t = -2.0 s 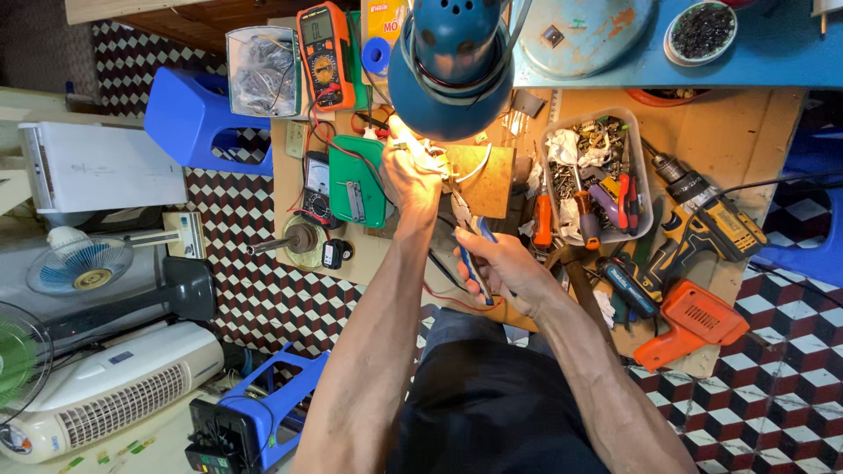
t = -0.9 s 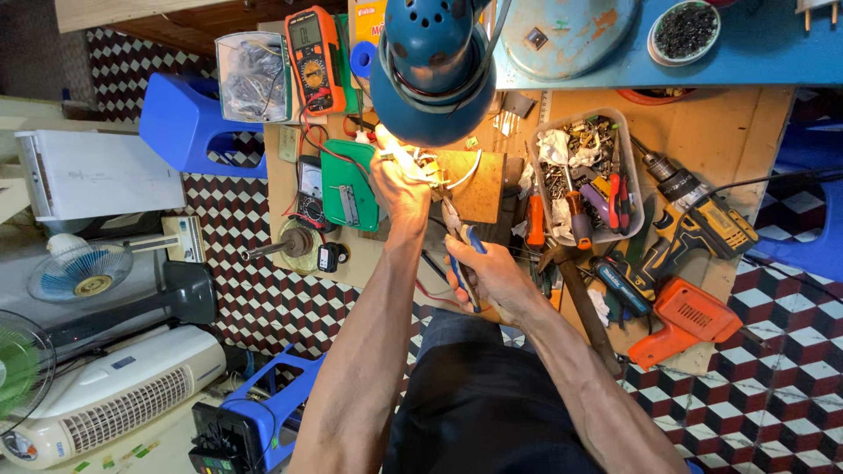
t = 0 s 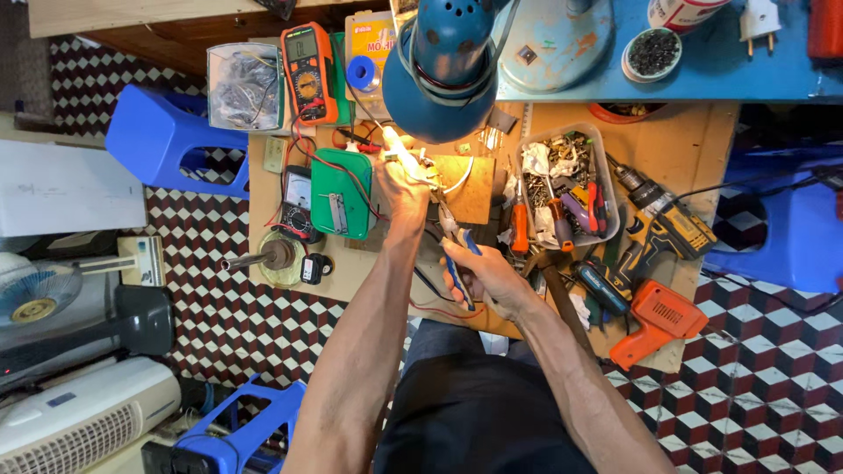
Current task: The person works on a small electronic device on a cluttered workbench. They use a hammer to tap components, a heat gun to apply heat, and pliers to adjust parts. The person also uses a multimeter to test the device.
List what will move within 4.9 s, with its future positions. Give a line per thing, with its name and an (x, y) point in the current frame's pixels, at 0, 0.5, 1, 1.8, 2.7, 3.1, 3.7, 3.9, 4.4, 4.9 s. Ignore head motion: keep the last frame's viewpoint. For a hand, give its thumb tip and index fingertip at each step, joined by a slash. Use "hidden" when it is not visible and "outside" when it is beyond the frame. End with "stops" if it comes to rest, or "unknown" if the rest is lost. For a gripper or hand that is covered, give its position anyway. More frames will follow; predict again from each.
blue-handled pliers: (456, 249) (443, 267) (433, 239) (411, 204) (450, 268) (464, 290) stops
small transformer with white wires: (420, 172) (425, 189) (415, 193) (357, 213) (299, 137) (324, 167) (395, 175) (398, 181) (418, 192) (419, 190)
left hand: (395, 141)/(417, 148) (405, 180)/(413, 154) (407, 190)/(425, 170) (351, 239)/(337, 187) (302, 163)/(288, 133) (353, 190)/(311, 160) (417, 232)/(379, 196) (401, 251)/(386, 216) (391, 176)/(403, 176) (399, 197)/(404, 188)
right hand: (450, 247)/(449, 267) (445, 260)/(436, 272) (452, 217)/(448, 207) (410, 203)/(405, 194) (423, 261)/(438, 242) (345, 195)/(363, 178) (426, 187)/(434, 178) (436, 195)/(442, 184) (435, 200)/(450, 177) (451, 201)/(461, 183)

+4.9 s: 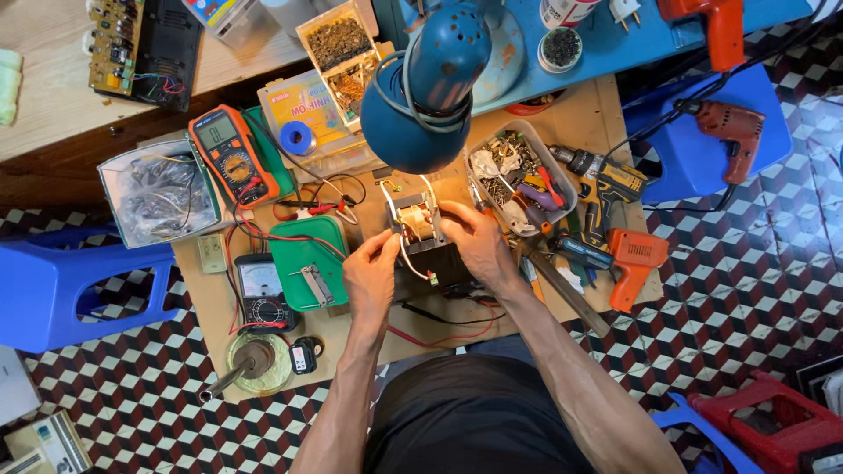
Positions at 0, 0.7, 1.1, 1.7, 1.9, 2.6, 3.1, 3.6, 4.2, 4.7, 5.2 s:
dark flat metal strip: (321, 284) (321, 284) (321, 284) (321, 284) (321, 284) (321, 284) (332, 292) (351, 300) (340, 300) (348, 298) (391, 302)
left hand: (396, 237)/(391, 229) (389, 268)/(394, 264) (324, 291)/(310, 295) (312, 277)/(317, 276) (308, 273)/(305, 271) (336, 286)/(332, 290) (343, 298)/(349, 294) (320, 285)/(332, 286) (324, 291)/(323, 269) (336, 299)/(341, 295) (376, 301)/(385, 301)
right hand: (447, 222)/(445, 204) (541, 202)/(546, 194) (532, 226)/(542, 209) (460, 310)/(465, 290) (445, 311)/(449, 292) (449, 316)/(454, 298) (362, 298)/(361, 299) (377, 308)/(377, 306) (365, 315)/(368, 303) (370, 308)/(366, 308) (425, 304)/(420, 304)

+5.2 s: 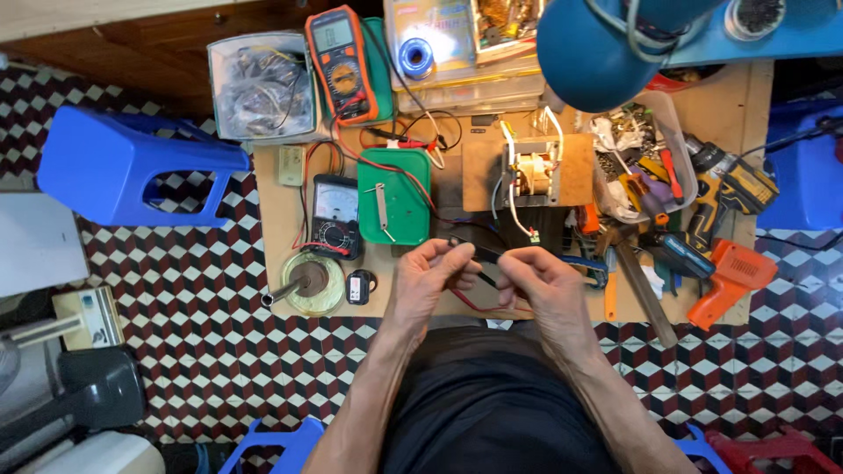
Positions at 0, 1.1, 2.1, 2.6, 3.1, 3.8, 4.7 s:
small transformer with white wires: (533, 172) (541, 170) (520, 164) (514, 162) (507, 162) (514, 160) (533, 162)
dark flat metal strip: (479, 253) (579, 171) (589, 152) (601, 142) (599, 139) (603, 151) (604, 161)
left hand: (464, 248)/(469, 251) (555, 196)/(531, 135) (559, 181)/(500, 130) (544, 174)/(493, 132) (532, 175)/(489, 136) (549, 177)/(495, 129) (561, 184)/(516, 118)
right hand: (511, 264)/(503, 263) (603, 166)/(595, 174) (585, 147)/(593, 164) (590, 144)/(606, 158) (585, 145)/(602, 160) (582, 152)/(582, 165) (586, 163)/(579, 180)

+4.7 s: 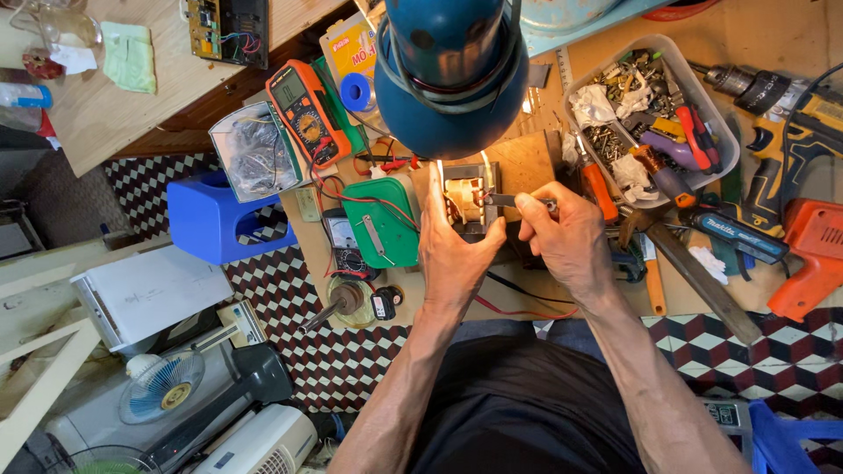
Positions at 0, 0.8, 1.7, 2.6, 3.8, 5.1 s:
small transformer with white wires: (468, 199) (462, 205) (458, 210) (456, 205) (449, 219) (474, 198)
dark flat metal strip: (518, 201) (507, 197) (495, 204) (499, 191) (492, 181) (501, 176)
wooden-handled hammer: (689, 273) (689, 273) (689, 273) (689, 273) (678, 267) (647, 218)
left hand: (498, 221)/(430, 163) (506, 231)/(414, 173) (490, 245)/(412, 171) (488, 237)/(410, 164) (472, 235)/(402, 187) (510, 180)/(492, 174)
right hand: (521, 193)/(522, 210) (521, 190)/(524, 201) (531, 190)/(529, 190) (515, 182)/(515, 190) (661, 265)/(686, 248) (617, 158)/(614, 139)

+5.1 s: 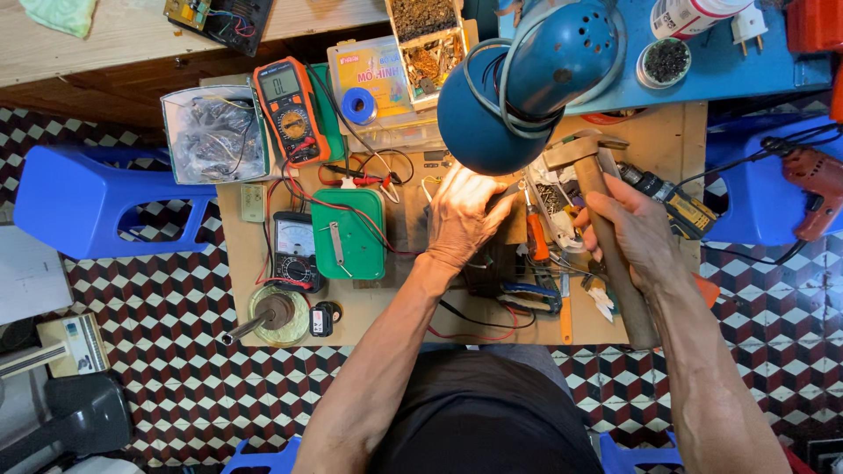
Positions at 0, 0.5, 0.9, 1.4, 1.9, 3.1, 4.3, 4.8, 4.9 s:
wooden-handled hammer: (611, 237) (613, 234) (610, 237) (604, 248) (604, 243) (600, 248) (593, 254) (594, 250) (605, 245)
right hand: (591, 193)/(578, 182) (600, 186)/(591, 169) (591, 194)/(580, 189) (577, 206)/(565, 196) (582, 201)/(571, 187) (572, 208)/(561, 205) (568, 213)/(557, 208) (568, 208)/(559, 211) (581, 195)/(573, 197)

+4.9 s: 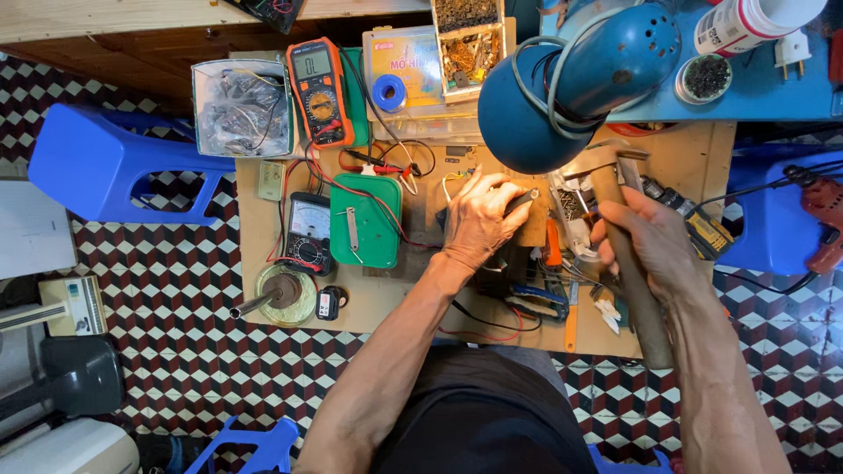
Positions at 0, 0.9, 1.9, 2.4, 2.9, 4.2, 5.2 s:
small transformer with white wires: (494, 215) (494, 216) (491, 216) (488, 215) (489, 217) (482, 217) (474, 223)
dark flat metal strip: (523, 199) (522, 200) (516, 202) (514, 202) (515, 204) (507, 210) hidden
wooden-handled hammer: (626, 254) (630, 248) (610, 264) (622, 254) (605, 270) (595, 278) (621, 285)
left hand: (528, 203)/(521, 192) (528, 201)/(522, 191) (523, 202)/(516, 196) (523, 203)/(513, 197) (524, 211)/(517, 190) (517, 209)/(507, 194) (522, 200)/(514, 167)
right hand: (605, 203)/(595, 204) (617, 192)/(607, 196) (582, 217)/(574, 223) (600, 203)/(591, 203) (575, 218)/(568, 228) (567, 225)/(565, 238) (605, 231)/(596, 221)

